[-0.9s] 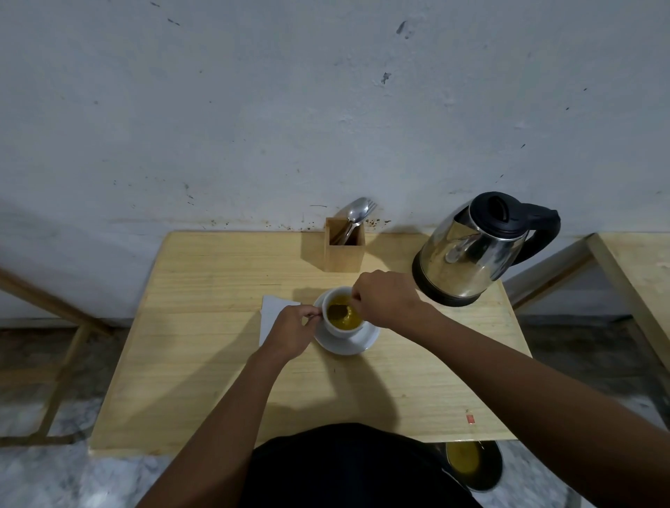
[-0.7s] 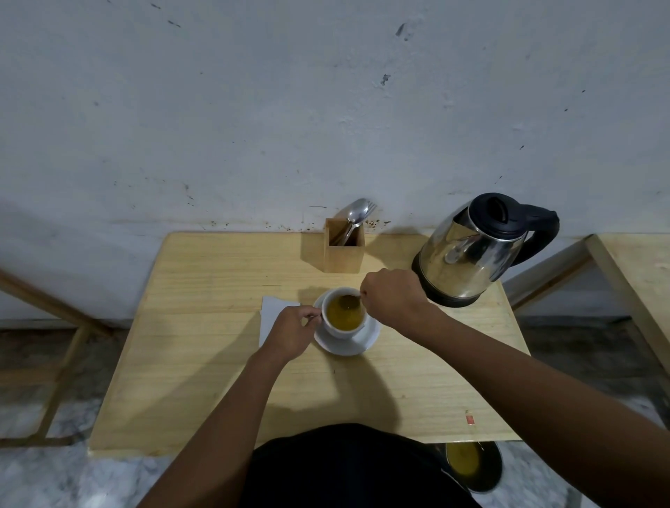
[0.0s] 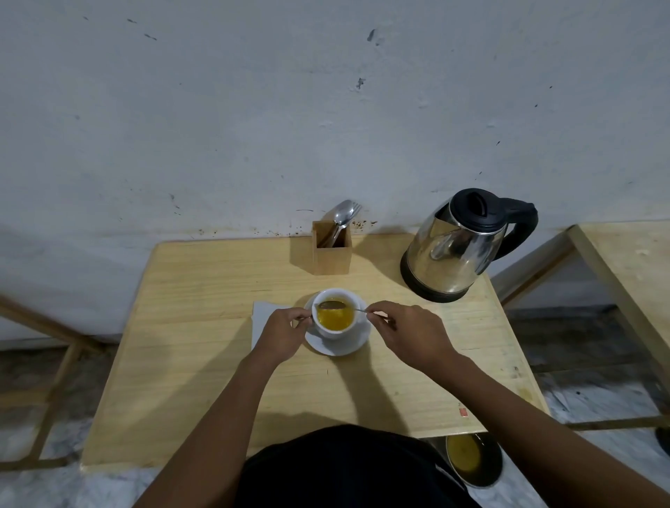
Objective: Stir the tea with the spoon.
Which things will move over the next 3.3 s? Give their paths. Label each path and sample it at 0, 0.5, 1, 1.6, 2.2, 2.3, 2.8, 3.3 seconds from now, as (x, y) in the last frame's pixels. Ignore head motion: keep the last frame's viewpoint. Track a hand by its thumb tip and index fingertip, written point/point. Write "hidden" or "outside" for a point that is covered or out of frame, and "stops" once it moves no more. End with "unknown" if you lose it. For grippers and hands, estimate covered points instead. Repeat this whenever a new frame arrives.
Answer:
metal teaspoon: (350, 308) (356, 311) (361, 312) (364, 313) (385, 298) (396, 304) (386, 312) (385, 316)
right hand: (372, 312)/(366, 309) (380, 326)/(374, 322) (383, 329)/(379, 323) (389, 332)/(383, 322) (403, 323)/(399, 338) (410, 328)/(406, 342) (396, 333)/(395, 339) (395, 343)/(397, 346)

